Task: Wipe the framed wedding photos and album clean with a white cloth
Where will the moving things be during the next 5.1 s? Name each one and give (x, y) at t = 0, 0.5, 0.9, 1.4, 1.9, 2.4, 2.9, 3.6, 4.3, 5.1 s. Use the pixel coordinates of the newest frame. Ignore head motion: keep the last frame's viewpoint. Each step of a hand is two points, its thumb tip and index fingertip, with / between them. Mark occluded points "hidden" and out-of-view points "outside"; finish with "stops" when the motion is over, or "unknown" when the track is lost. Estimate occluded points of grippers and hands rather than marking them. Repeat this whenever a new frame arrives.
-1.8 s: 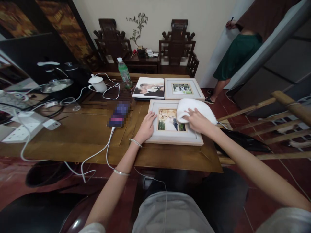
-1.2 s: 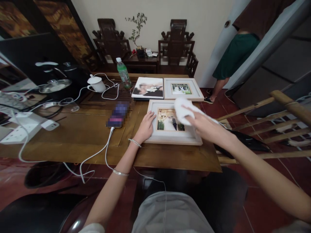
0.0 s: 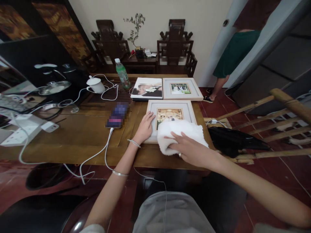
white cloth: (180, 135) (182, 101) (177, 132) (167, 108) (192, 103) (195, 136) (187, 102) (184, 136) (176, 103) (177, 118)
left hand: (150, 124)/(157, 116) (150, 125)/(157, 116) (154, 121)/(156, 115) (152, 117)/(153, 109) (153, 121)/(155, 113) (152, 121)/(156, 114) (153, 121)/(157, 116) stops
right hand: (183, 151)/(167, 149) (177, 111)/(169, 107) (177, 146)/(164, 144) (161, 120)/(154, 116) (186, 111)/(181, 108) (199, 151)/(186, 147) (184, 110)/(177, 104) (185, 151)/(171, 149) (179, 114)/(168, 115) (178, 129)/(164, 126)

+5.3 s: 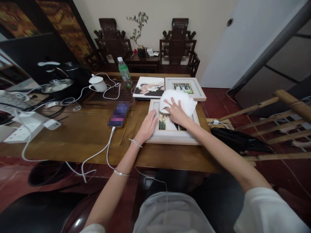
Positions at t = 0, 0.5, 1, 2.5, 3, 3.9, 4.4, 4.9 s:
white cloth: (177, 102) (176, 129) (186, 130) (200, 135) (175, 106) (203, 113) (194, 124) (189, 111)
right hand: (173, 115)/(163, 111) (176, 140)/(164, 143) (184, 142)/(173, 145) (201, 147)/(188, 148) (168, 113)/(161, 110) (198, 121)/(189, 123) (194, 132)/(182, 133) (186, 120)/(177, 119)

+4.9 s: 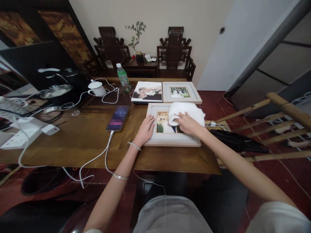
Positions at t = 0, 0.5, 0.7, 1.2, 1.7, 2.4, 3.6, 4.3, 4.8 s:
white cloth: (186, 114) (181, 130) (181, 111) (181, 129) (168, 120) (175, 132) (177, 135) (183, 107) (195, 135)
left hand: (155, 124)/(157, 119) (155, 124)/(157, 119) (155, 124)/(157, 119) (155, 124)/(157, 119) (151, 118)/(153, 112) (153, 120)/(154, 115) (154, 121)/(156, 118) (155, 123)/(156, 117) (155, 123)/(155, 117)
right hand: (183, 123)/(174, 121) (182, 139)/(169, 141) (181, 120)/(169, 118) (182, 139)/(169, 141) (163, 130)/(154, 130) (175, 142)/(164, 146) (175, 148)/(164, 149) (178, 115)/(172, 114) (194, 145)/(184, 148)

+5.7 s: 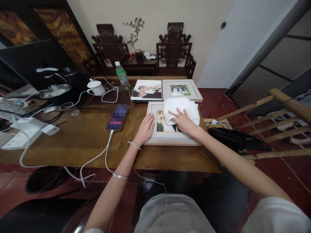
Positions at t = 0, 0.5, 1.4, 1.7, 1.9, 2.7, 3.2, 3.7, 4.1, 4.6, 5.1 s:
white cloth: (181, 111) (180, 138) (177, 135) (169, 125) (167, 111) (197, 133) (182, 105) (180, 130) (172, 124) (168, 116) (193, 132)
left hand: (155, 122)/(156, 117) (155, 122)/(157, 117) (155, 121)/(157, 117) (150, 117)/(153, 112) (153, 119)/(153, 112) (155, 121)/(156, 117) (155, 122)/(156, 118) (155, 121)/(157, 117) (154, 119)/(156, 114) (152, 119)/(152, 109) (154, 120)/(156, 114)
right hand: (181, 122)/(170, 121) (184, 154)/(167, 153) (178, 146)/(165, 150) (166, 136)/(155, 137) (163, 120)/(155, 117) (194, 145)/(183, 147) (182, 118)/(170, 113) (183, 142)/(167, 144) (172, 137)/(158, 136) (163, 126)/(154, 125) (195, 143)/(183, 148)

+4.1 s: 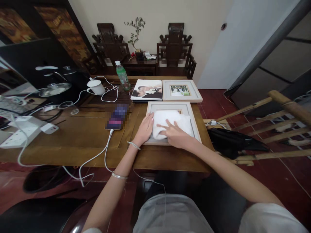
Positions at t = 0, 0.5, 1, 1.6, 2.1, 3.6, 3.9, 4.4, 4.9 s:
white cloth: (172, 124) (168, 116) (192, 132) (188, 135) (200, 118) (177, 102) (169, 105) (199, 116) (195, 120)
left hand: (153, 119)/(155, 114) (151, 119)/(151, 109) (153, 119)/(155, 114) (154, 120)/(155, 115) (156, 123)/(156, 117) (150, 122)/(158, 117) (149, 123)/(158, 116) stops
right hand: (171, 137)/(158, 136) (163, 126)/(153, 125) (194, 143)/(183, 148) (185, 148)/(173, 145) (199, 129)/(187, 125) (176, 114)/(166, 110) (163, 113)/(158, 111) (197, 126)/(185, 124) (194, 128)/(182, 125)

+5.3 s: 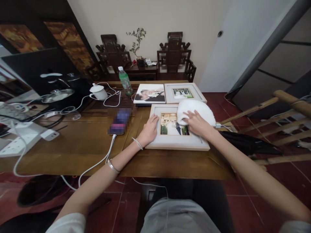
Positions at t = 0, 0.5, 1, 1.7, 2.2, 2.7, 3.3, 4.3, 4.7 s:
white cloth: (195, 112) (192, 140) (185, 109) (187, 116) (185, 119) (172, 132) (181, 108) (193, 119) (189, 109)
left hand: (153, 127)/(160, 117) (153, 127)/(160, 119) (153, 127)/(160, 119) (158, 124)/(160, 118) (159, 123)/(160, 118) (154, 116)/(159, 114) (155, 126)/(159, 115) stops
right hand: (191, 123)/(182, 120) (194, 155)/(176, 152) (183, 120)/(174, 118) (188, 130)/(174, 126) (182, 128)/(171, 125) (170, 145)/(160, 144) (179, 115)/(172, 115) (195, 129)/(179, 124) (190, 119)/(179, 118)

